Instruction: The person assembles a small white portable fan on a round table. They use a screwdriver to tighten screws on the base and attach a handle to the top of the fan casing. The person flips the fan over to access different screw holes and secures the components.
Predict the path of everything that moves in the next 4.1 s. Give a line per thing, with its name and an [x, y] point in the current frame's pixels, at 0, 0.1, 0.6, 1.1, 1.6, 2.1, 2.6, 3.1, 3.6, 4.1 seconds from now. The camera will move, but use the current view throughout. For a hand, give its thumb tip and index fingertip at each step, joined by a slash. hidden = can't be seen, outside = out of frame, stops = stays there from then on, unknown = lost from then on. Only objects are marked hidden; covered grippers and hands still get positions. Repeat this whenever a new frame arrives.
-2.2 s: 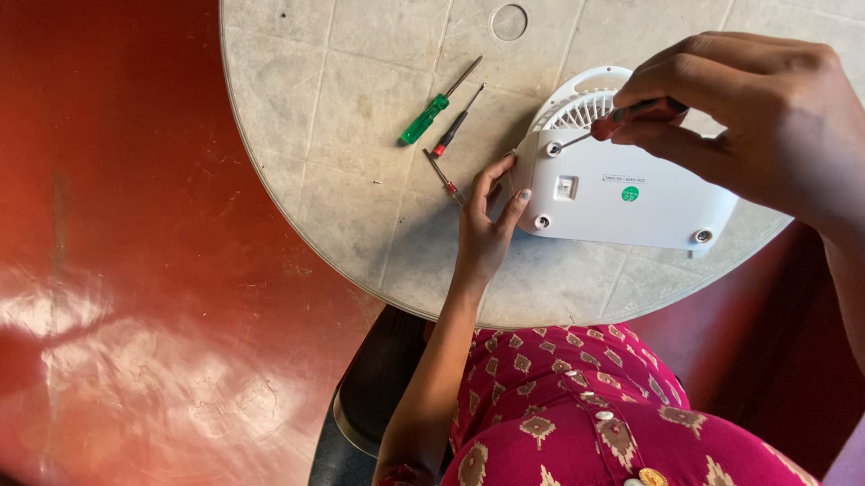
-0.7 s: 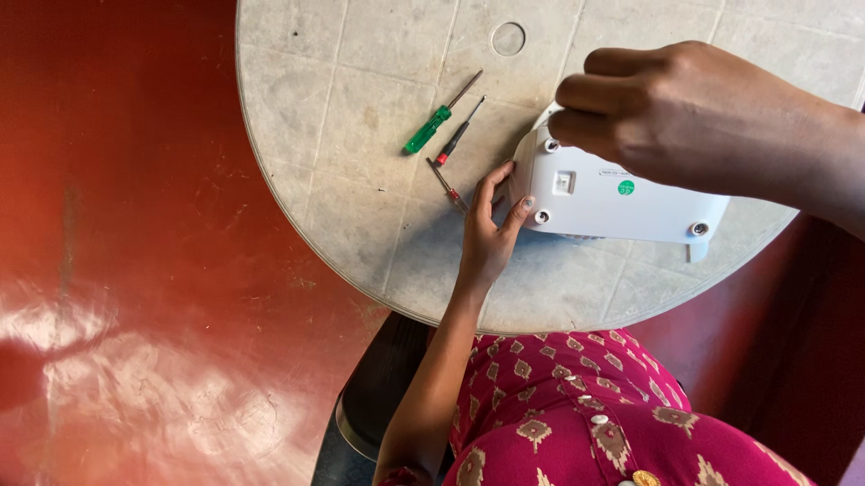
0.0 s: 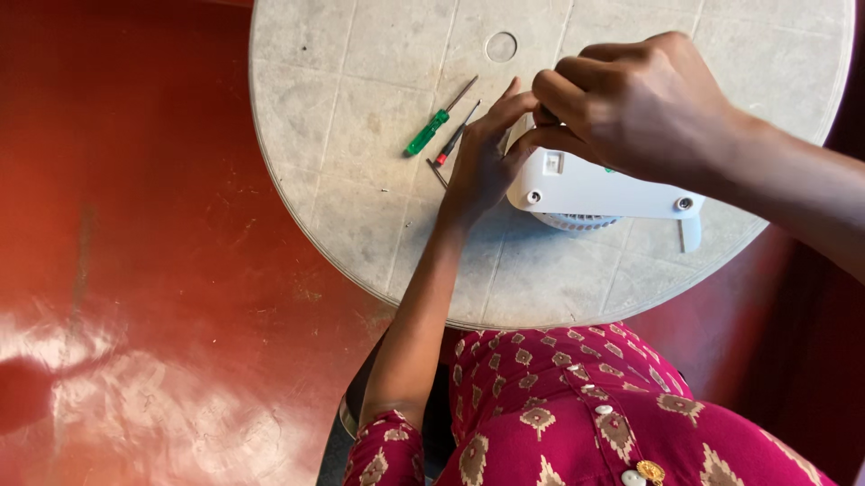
small white portable fan: [601, 186] [602, 180] [604, 173] [597, 182] [610, 165] [613, 163] [606, 174] [595, 166] [633, 158] [588, 189]
large red-handled screwdriver with black cap: [545, 116] [552, 107] [564, 95] [535, 101] [558, 109] [552, 108] [571, 128] hidden hidden hidden
left hand: [550, 130]/[548, 94] [545, 121]/[547, 99] [558, 132]/[554, 92] [547, 121]/[542, 83] [557, 126]/[550, 91] [567, 116]/[562, 99] [563, 135]/[558, 95] [560, 115]/[545, 92] [561, 110]/[549, 82] [565, 104]/[555, 84]
right hand: [531, 138]/[562, 97] [527, 118]/[575, 91] [549, 113]/[599, 85] [541, 98]/[562, 88] [568, 127]/[541, 117] [557, 125]/[530, 108] [546, 68]/[566, 107] [511, 81]/[526, 101] [497, 53]/[508, 68] [497, 55]/[517, 66]

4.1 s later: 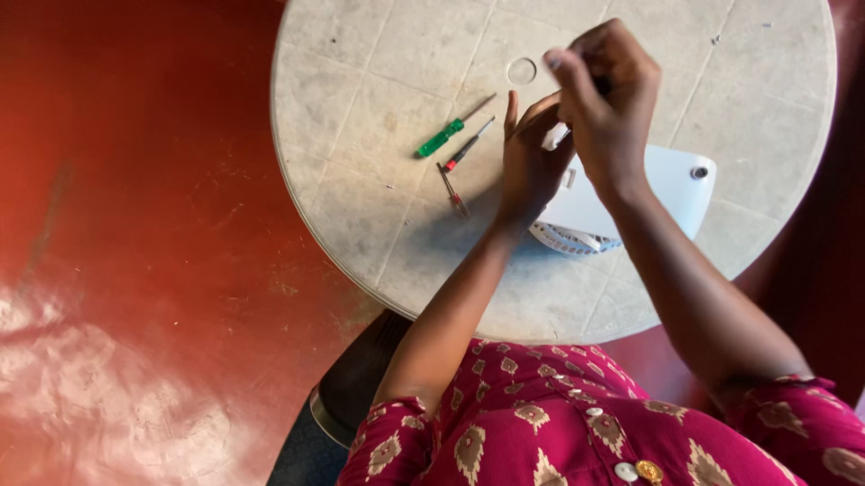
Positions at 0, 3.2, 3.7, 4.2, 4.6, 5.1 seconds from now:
small white portable fan: [595, 209] [591, 159] stops
left hand: [582, 130]/[575, 111] [590, 197]/[592, 190] [602, 204]/[601, 197] [620, 208]/[615, 196] [628, 212]/[619, 197] [624, 213]/[617, 203]

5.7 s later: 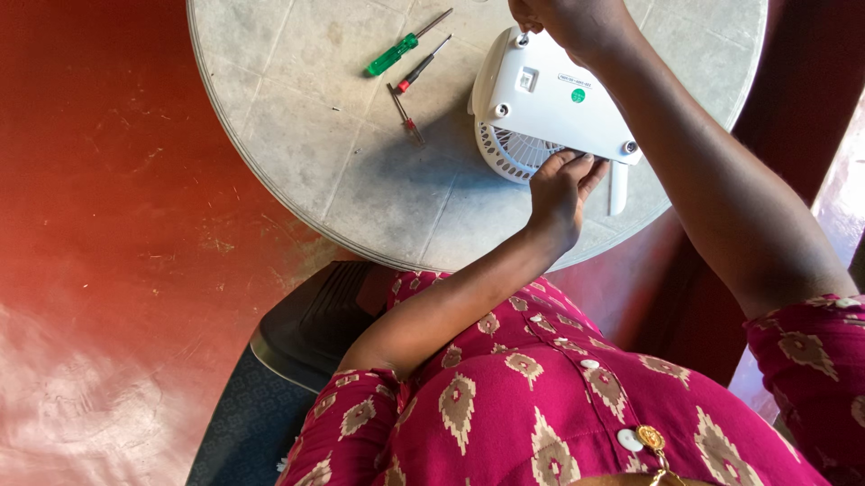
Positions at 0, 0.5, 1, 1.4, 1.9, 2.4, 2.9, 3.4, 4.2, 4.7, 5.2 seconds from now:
small white portable fan: [561, 104] [562, 109] [569, 116] [577, 108] [575, 116] [576, 112] [579, 117] [574, 120] [580, 117] [576, 123] [577, 124]
large red-handled screwdriver with black cap: [527, 26] [527, 32] [541, 26] outside [548, 14] [551, 14] [549, 19] [548, 13] [562, 14] [553, 25] [556, 16]
left hand: [587, 157]/[591, 152] [588, 156]/[587, 153] [492, 77]/[478, 39] [556, 35]/[548, 10] [559, 54]/[541, 34] [565, 46]/[548, 30] [554, 45]/[543, 33] [556, 62]/[552, 33] [560, 49]/[550, 34] [549, 61]/[547, 34] [550, 56]/[545, 34]
right hand: outside/[522, 21] outside/[521, 23] outside [558, 0]/outside [561, 5]/outside [562, 14]/outside [568, 25]/outside [555, 26]/outside [569, 24]/outside [564, 33]/outside [567, 25]/outside

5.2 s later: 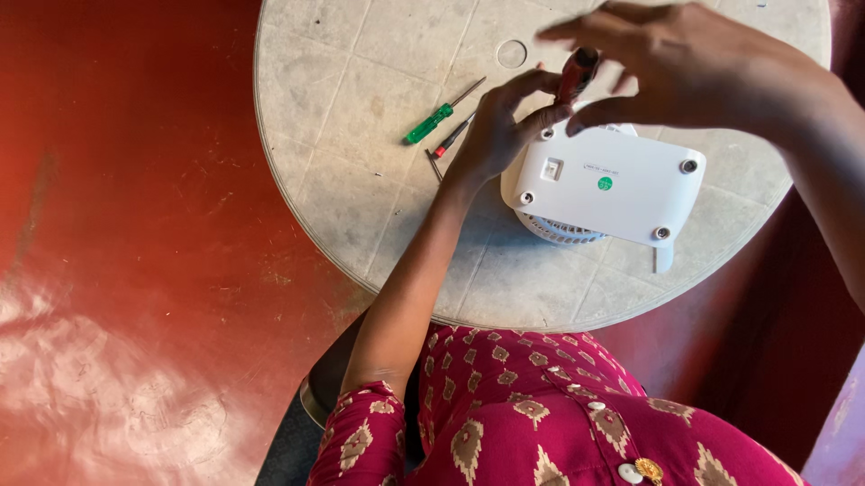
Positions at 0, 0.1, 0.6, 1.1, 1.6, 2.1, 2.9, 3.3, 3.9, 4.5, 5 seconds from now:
large red-handled screwdriver with black cap: [572, 84] [568, 82] [577, 76] [570, 88] [576, 84] [568, 94] [589, 92] [583, 124] [591, 113] [579, 122] [613, 100]
left hand: [572, 115]/[568, 89] [573, 120]/[559, 101] [591, 108]/[579, 102] [578, 120]/[560, 111] [581, 122]/[566, 110] [562, 168]/[551, 90] [562, 173]/[556, 127] [586, 141]/[589, 135] [583, 139]/[578, 139] [582, 144]/[582, 134] [586, 139]/[569, 143]
right hand: [577, 104]/[561, 51] [580, 104]/[577, 60] [575, 93]/[579, 58] [575, 101]/[573, 73] [575, 109]/[577, 73] [555, 105]/[551, 95] [598, 106]/[605, 124] [593, 126]/[589, 104] [613, 126]/[581, 113] [612, 133]/[584, 124] [603, 113]/[637, 89]

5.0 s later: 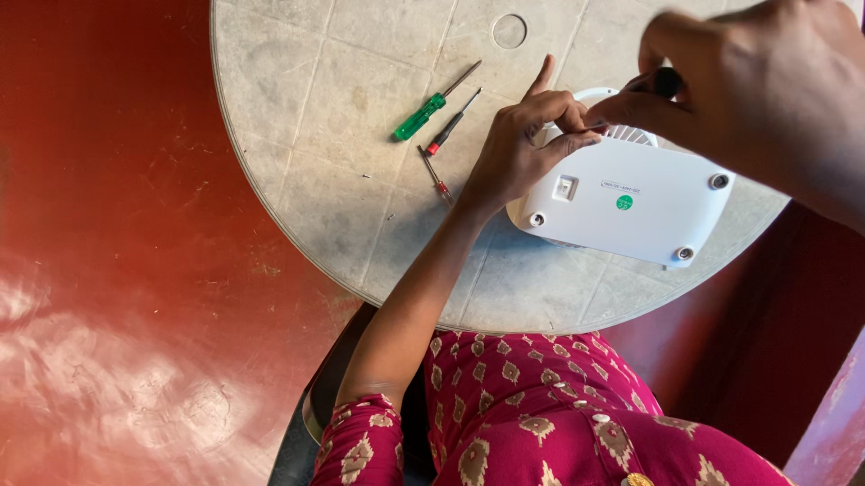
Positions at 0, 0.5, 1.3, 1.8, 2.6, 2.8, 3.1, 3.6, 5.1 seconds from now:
large red-handled screwdriver with black cap: [629, 97] [611, 102] [601, 92] [598, 99] [582, 127] [588, 110] [603, 102] [585, 86] [591, 101]
left hand: [595, 138]/[576, 143] [577, 134]/[577, 144] [584, 138]/[572, 144] [585, 141]/[573, 144] [577, 133]/[561, 138] [577, 136]/[558, 140] [570, 133]/[571, 132] [565, 130]/[565, 130] [572, 138]/[566, 136]
right hand: [618, 119]/[659, 88] [614, 137]/[607, 87] [608, 111]/[621, 67] [609, 105]/[620, 74] [593, 140]/[585, 100] [604, 141]/[602, 102] [622, 127]/[590, 77] [606, 110]/[599, 64] [616, 103]/[594, 84]

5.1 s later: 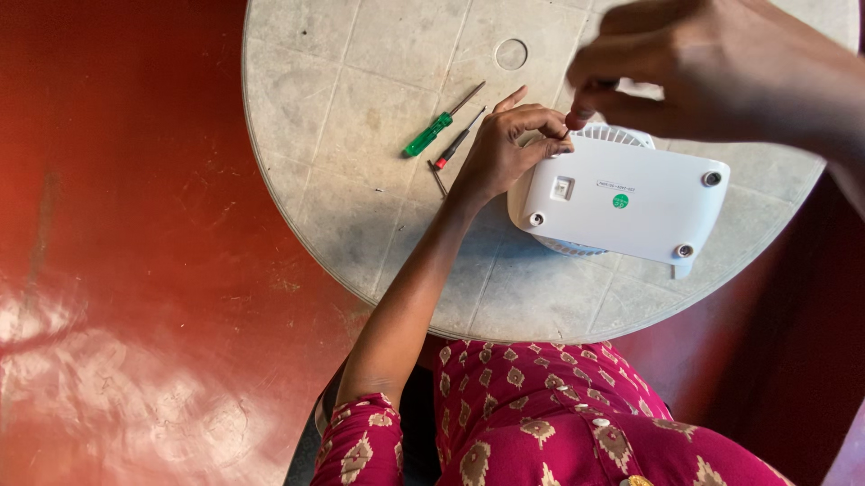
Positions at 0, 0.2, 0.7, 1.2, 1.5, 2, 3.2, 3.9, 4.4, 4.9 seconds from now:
small white portable fan: [618, 196] [618, 195] [619, 194] [618, 194] [617, 195] [614, 199] [625, 185] [597, 207] [585, 203] [564, 231]
large red-handled screwdriver with black cap: [581, 111] [577, 99] [576, 99] [585, 103] [584, 106] [578, 84] hidden [690, 190] [685, 211] [625, 214]
left hand: [569, 148]/[563, 146] [566, 147]/[561, 147] [567, 146]/[561, 148] [571, 148]/[561, 149] [569, 148]/[558, 147] [568, 146]/[559, 146] [516, 181]/[484, 152] [577, 248]/[570, 236] [574, 242]/[566, 239] [516, 254]/[530, 250]
right hand: [599, 110]/[579, 93] [596, 113]/[585, 57] [597, 121]/[568, 91] [602, 106]/[584, 80] [597, 113]/[577, 82] [584, 102]/[563, 37] [803, 58]/[800, 47] [633, 154]/[619, 154] [625, 148]/[617, 145] [594, 225]/[597, 222]

